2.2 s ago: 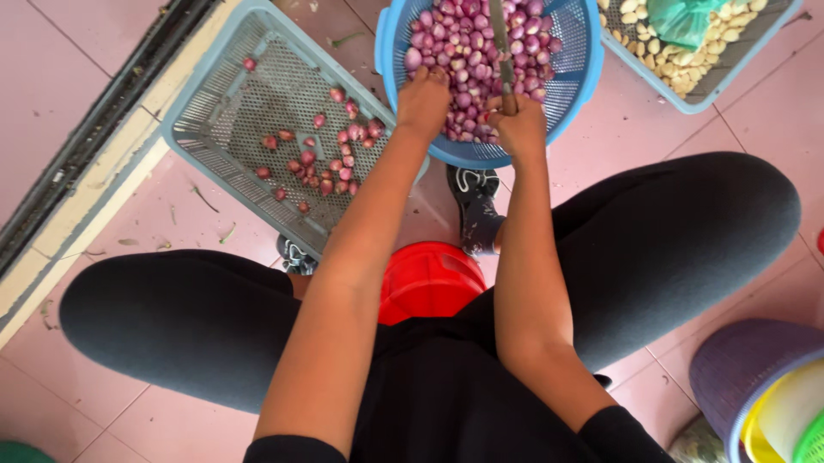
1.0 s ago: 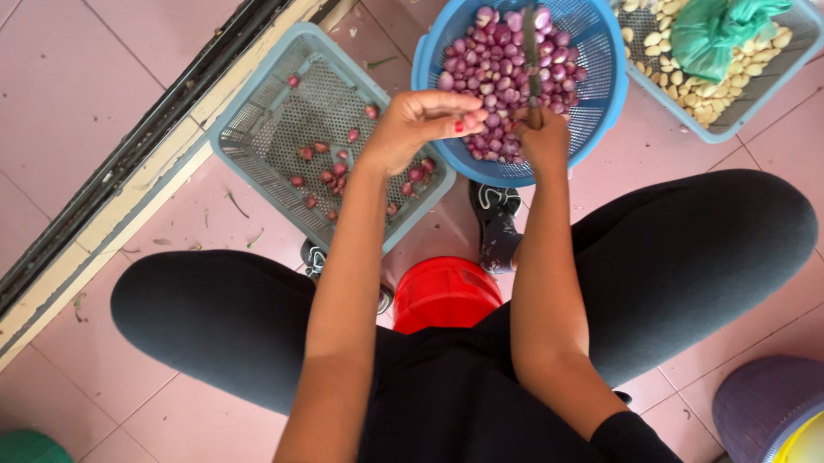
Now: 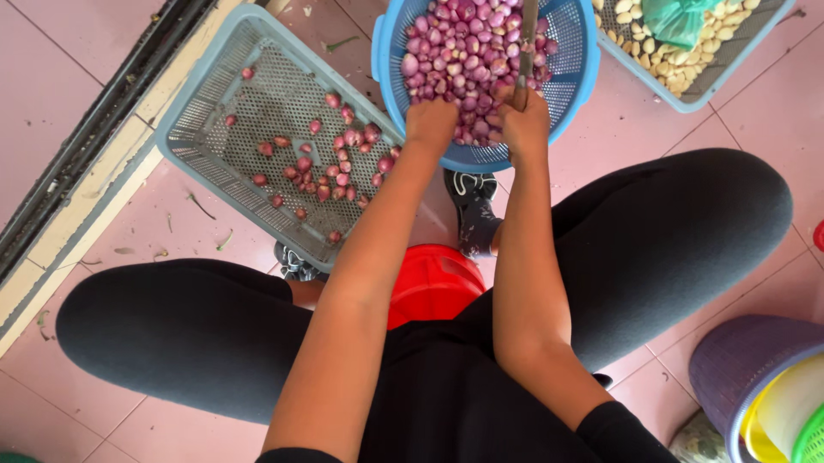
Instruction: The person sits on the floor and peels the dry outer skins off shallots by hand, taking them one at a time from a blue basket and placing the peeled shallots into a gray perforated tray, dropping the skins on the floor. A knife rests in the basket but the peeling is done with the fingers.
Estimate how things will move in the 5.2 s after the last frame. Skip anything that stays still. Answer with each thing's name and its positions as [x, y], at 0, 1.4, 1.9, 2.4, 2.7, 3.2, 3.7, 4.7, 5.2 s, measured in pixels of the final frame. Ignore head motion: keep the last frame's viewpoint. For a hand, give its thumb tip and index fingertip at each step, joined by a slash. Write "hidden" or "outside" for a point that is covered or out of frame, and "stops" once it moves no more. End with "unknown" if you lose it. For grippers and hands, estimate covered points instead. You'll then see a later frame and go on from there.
round blue plastic colander: [485, 64] [482, 66] [480, 67] [487, 46] stops
kitchen knife: [525, 51] [652, 47] [614, 53] [563, 18] [410, 65] [334, 73] [245, 83] [245, 106] [266, 98]
purple shallot: hidden hidden hidden hidden hidden hidden [278, 149] [265, 119] [278, 118]
left hand: [447, 115]/[451, 119] [396, 95]/[360, 39] [400, 107]/[373, 50] [379, 169]/[370, 152] [395, 192]/[388, 173] [351, 130]/[345, 108] [288, 158]/[261, 131] [271, 125]/[262, 107] [279, 129]/[271, 116]
right hand: [499, 104]/[496, 86] [574, 86]/[590, 63] [558, 99]/[594, 79] [527, 72]/[557, 42] [407, 104]/[444, 94] [386, 117]/[388, 111] [281, 145]/[289, 141] [285, 131]/[258, 99] [308, 131]/[290, 103]

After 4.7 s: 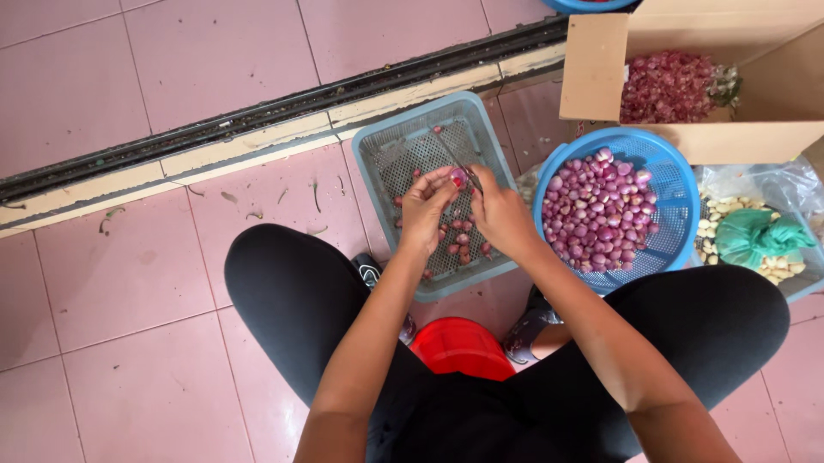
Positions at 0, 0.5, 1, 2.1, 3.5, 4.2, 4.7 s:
kitchen knife: [461, 165] [460, 165] [476, 172] [465, 170] stops
right hand: [474, 192]/[473, 165] [472, 199]/[473, 176] [482, 198]/[482, 180] [476, 202]/[480, 175] [473, 210]/[470, 184] [472, 204]/[471, 180] [475, 204]/[473, 176]

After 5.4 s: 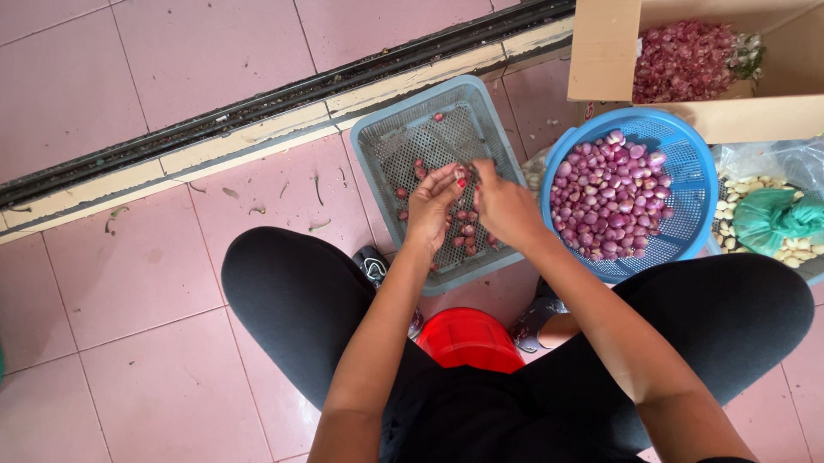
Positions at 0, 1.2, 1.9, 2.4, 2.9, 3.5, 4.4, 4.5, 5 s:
kitchen knife: [469, 157] [465, 158] [473, 157] [470, 159] [465, 159] [457, 169] [475, 161] stops
left hand: [461, 182]/[456, 164] [459, 186]/[452, 166] [464, 185]/[463, 166] [445, 174]/[448, 156] stops

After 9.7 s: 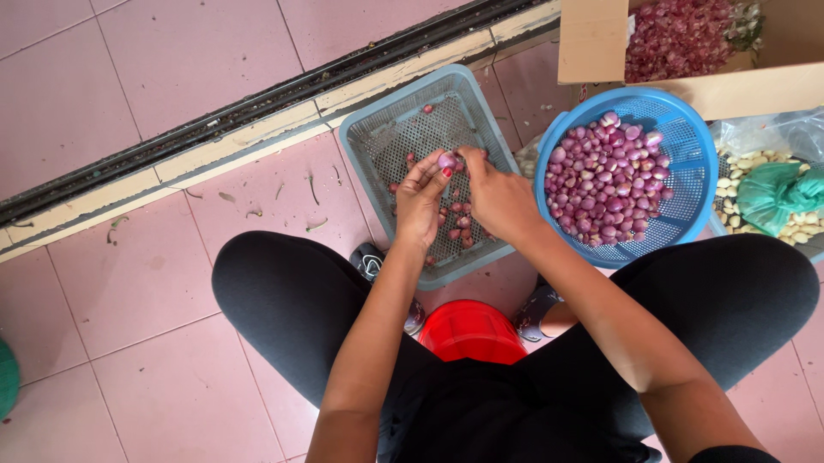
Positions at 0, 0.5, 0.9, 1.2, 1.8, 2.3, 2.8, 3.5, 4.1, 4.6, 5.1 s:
kitchen knife: [458, 150] [459, 151] [456, 155] [470, 147] [460, 149] [460, 148] [458, 146] [459, 156] [501, 148] [534, 142] [483, 160]
purple shallot: [448, 161] [449, 163] [451, 164] [455, 161] [452, 165] [453, 164] [453, 165] [450, 167] [497, 177] hidden hidden
left hand: [448, 173]/[441, 152] [450, 175]/[444, 155] [451, 175]/[446, 158] [447, 171]/[448, 155] [443, 171]/[447, 157] [444, 171]/[447, 156] [442, 171]/[450, 156] [446, 174]/[445, 157] [464, 189]/[471, 183] [468, 241]/[471, 215] [465, 180]/[468, 168]
right hand: [471, 191]/[464, 150] [473, 185]/[465, 150] [470, 186]/[466, 155] [479, 180]/[477, 148] [474, 191]/[471, 156] [471, 188]/[472, 154] [473, 181]/[472, 150] [476, 191]/[468, 158] [500, 187]/[506, 164] [538, 177]/[550, 155] [491, 183]/[493, 158]

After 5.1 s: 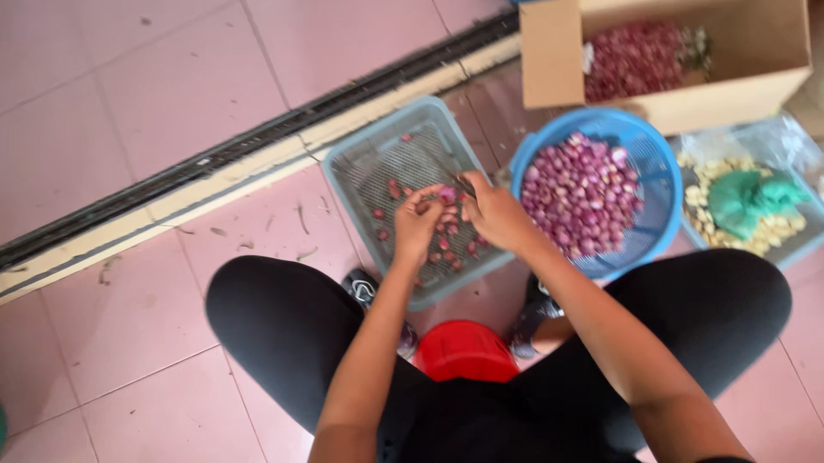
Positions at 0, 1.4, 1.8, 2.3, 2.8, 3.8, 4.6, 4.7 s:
kitchen knife: [457, 180] [445, 178] [460, 172] [445, 181] [455, 172] [453, 175] [536, 143] [559, 128]
purple shallot: [447, 194] [442, 189] [443, 188] [441, 189] [444, 185] [440, 184] [531, 166] hidden
left hand: [443, 200]/[445, 189] [437, 195]/[435, 183] [437, 192]/[438, 177] [432, 193]/[440, 181] [441, 193]/[444, 175] [434, 193]/[432, 176] [457, 215]/[453, 194] [461, 219]/[457, 199]
right hand: [467, 200]/[466, 178] [457, 206]/[456, 177] [469, 200]/[467, 169] [452, 208]/[447, 180] [464, 199]/[463, 172] [463, 205]/[461, 173] [525, 178]/[533, 153] [553, 169]/[566, 152]

